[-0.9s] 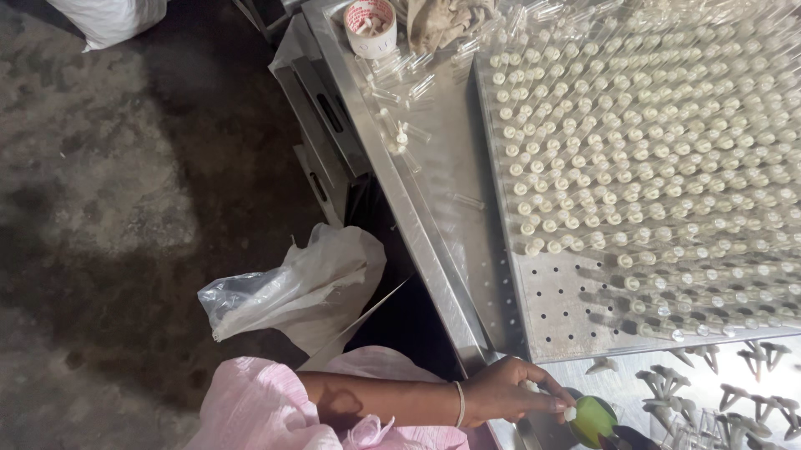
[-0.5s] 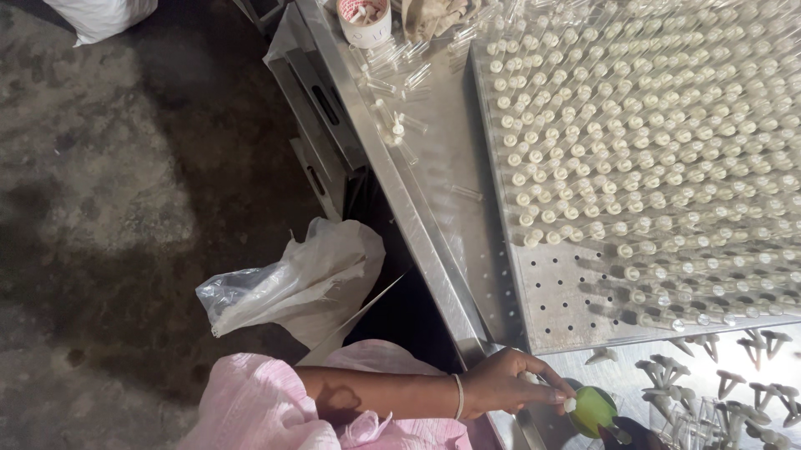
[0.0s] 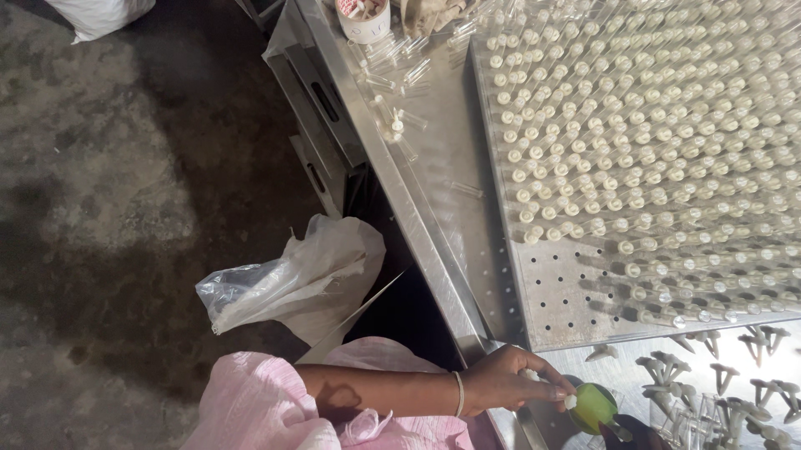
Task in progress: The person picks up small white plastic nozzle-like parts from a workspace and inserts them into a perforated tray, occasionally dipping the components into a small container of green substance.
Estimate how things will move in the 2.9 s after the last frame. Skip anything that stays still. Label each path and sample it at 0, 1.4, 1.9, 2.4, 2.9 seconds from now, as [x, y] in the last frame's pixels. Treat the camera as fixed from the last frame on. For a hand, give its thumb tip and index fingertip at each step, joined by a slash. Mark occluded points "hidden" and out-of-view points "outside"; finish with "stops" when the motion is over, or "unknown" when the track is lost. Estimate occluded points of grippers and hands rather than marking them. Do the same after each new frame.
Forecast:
small white plastic nozzle: [569, 401] [568, 403] [569, 404] [570, 390] [586, 411]
right hand: [595, 409]/[616, 400] [598, 419]/[618, 412] [604, 422]/[622, 415] [619, 427]/[634, 416] outside

